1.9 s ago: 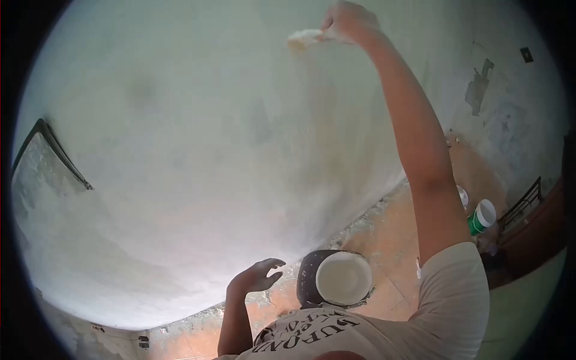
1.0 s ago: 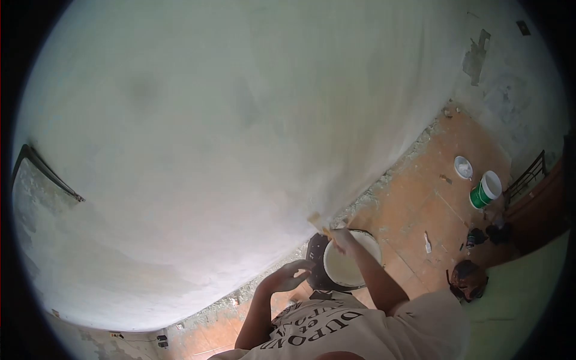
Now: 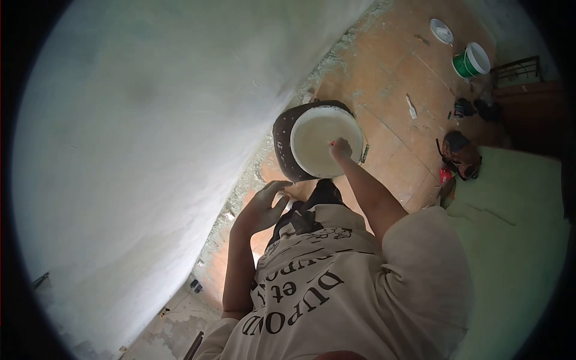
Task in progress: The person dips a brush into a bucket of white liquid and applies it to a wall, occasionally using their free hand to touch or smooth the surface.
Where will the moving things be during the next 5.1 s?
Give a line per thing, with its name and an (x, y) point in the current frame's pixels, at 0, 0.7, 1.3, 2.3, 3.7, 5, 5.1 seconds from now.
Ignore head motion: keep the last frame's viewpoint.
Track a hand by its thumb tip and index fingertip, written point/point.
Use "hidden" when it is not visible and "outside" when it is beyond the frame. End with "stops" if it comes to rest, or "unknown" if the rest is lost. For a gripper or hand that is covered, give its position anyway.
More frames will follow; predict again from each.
paintbrush with yellow handle: (330, 146) (329, 145) (323, 164) (324, 154) (267, 145) (254, 15) outside
left hand: (288, 198)/(289, 183) (285, 209)/(285, 194) (290, 217)/(293, 200) (257, 237)/(259, 220) (265, 221)/(270, 204) unknown
right hand: (330, 143)/(334, 145) (329, 145)/(334, 145) (321, 172)/(322, 176) (320, 169)/(325, 170) (277, 176)/(273, 174) (256, 42)/(259, 36) (225, 10)/(231, 15)

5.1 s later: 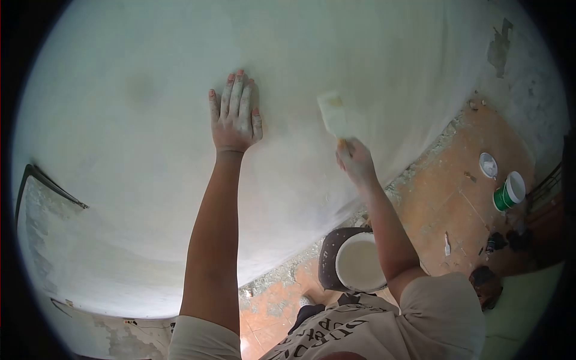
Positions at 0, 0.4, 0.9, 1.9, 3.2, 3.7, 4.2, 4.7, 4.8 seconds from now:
paintbrush with yellow handle: (337, 128) (320, 105) (333, 103) (340, 130) (330, 75) (295, 2) (328, 125) (313, 37) (315, 73)
right hand: (337, 145)/(338, 150) (325, 111)/(325, 129) (334, 99)/(340, 117) (343, 123)/(346, 141) (339, 76)/(338, 69) (309, 12)/(309, 8) (341, 120)/(336, 122) (320, 51)/(323, 59) (321, 78)/(320, 90)

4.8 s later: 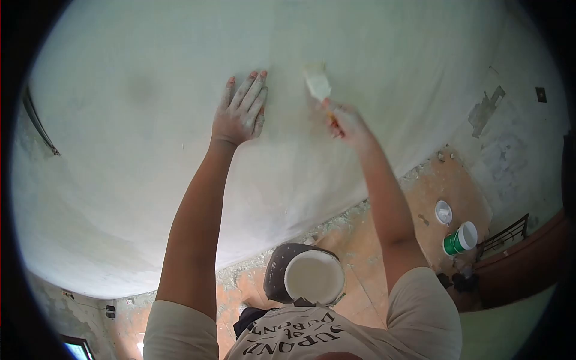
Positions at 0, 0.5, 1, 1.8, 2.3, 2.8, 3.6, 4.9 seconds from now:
paintbrush with yellow handle: (322, 94) (318, 143) (340, 62) (356, 14) (346, 12) (302, 54) (310, 128) (312, 139)
left hand: (258, 107)/(263, 88) (259, 106)/(261, 92) (259, 106)/(261, 91) (259, 108)/(264, 91) (260, 108)/(264, 92) (260, 109)/(264, 92) (260, 113)/(266, 92) (263, 158)/(272, 147)
right hand: (326, 101)/(321, 111) (318, 138)/(318, 152) (353, 84)/(356, 69) (364, 29)/(368, 20) (350, 28)/(356, 21) (312, 81)/(311, 81) (315, 128)/(322, 138) (317, 134)/(313, 147)

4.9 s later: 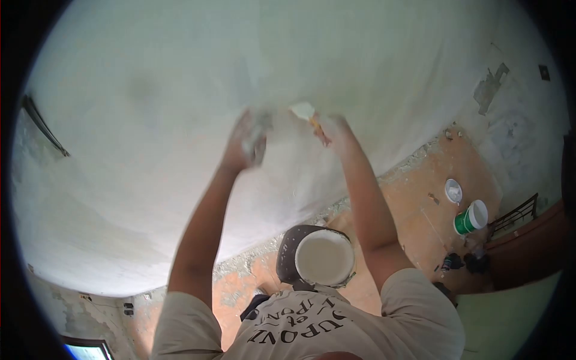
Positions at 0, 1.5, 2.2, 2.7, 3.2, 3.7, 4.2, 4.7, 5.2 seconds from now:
paintbrush with yellow handle: (310, 117) (286, 124) (278, 67) (283, 166) (277, 104) (280, 157) (307, 258) (326, 247) (324, 269)
left hand: (262, 137)/(270, 127) (280, 238)/(298, 236) (288, 242)/(307, 242) (287, 246)/(305, 245) (298, 248)/(313, 248) (294, 248)/(308, 248) (305, 261)/(308, 257) (329, 259)/(330, 254) (307, 265)/(309, 263)
right hand: (314, 112)/(311, 125) (293, 148)/(293, 128) (286, 85)/(290, 83) (286, 180)/(286, 174) (287, 105)/(290, 104) (281, 161)/(282, 175) (313, 262)/(312, 270) (328, 253)/(329, 260) (326, 274)/(325, 277)

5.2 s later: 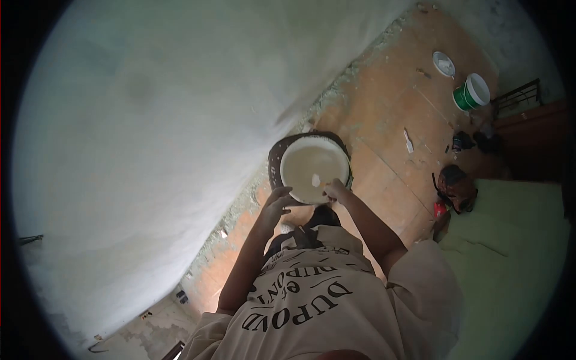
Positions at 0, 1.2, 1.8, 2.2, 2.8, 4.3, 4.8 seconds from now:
paintbrush with yellow handle: (320, 183) (323, 180) (310, 182) (308, 179) (312, 182) (334, 179) (326, 188)
left hand: (287, 195)/(291, 189) (266, 207)/(272, 201) (263, 206)/(269, 199) (262, 201)/(269, 192) (259, 207)/(267, 197) (279, 213)/(286, 204) (276, 211)/(285, 203)
right hand: (323, 188)/(324, 192) (324, 180)/(326, 176) (311, 183)/(313, 182) (313, 183)/(314, 184) (312, 188)/(314, 187) (347, 191)/(348, 189) (334, 199)/(333, 207)

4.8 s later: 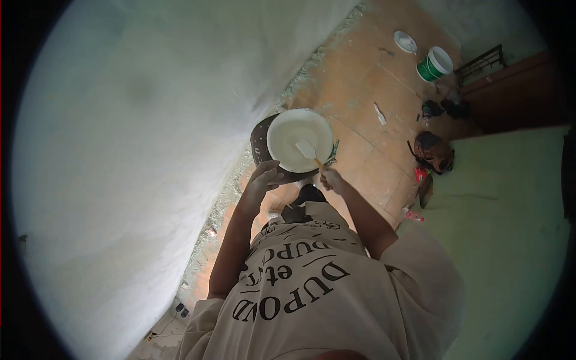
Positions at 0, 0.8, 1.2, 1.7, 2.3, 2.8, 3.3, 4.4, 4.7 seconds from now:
paintbrush with yellow handle: (311, 156) (227, 71) (211, 17) hidden outside hidden hidden hidden hidden
left hand: (272, 170)/(278, 164) (230, 155)/(233, 141) unknown
right hand: (321, 166)/(321, 174) (237, 107)/(222, 109) (209, 64)/(198, 44) unknown

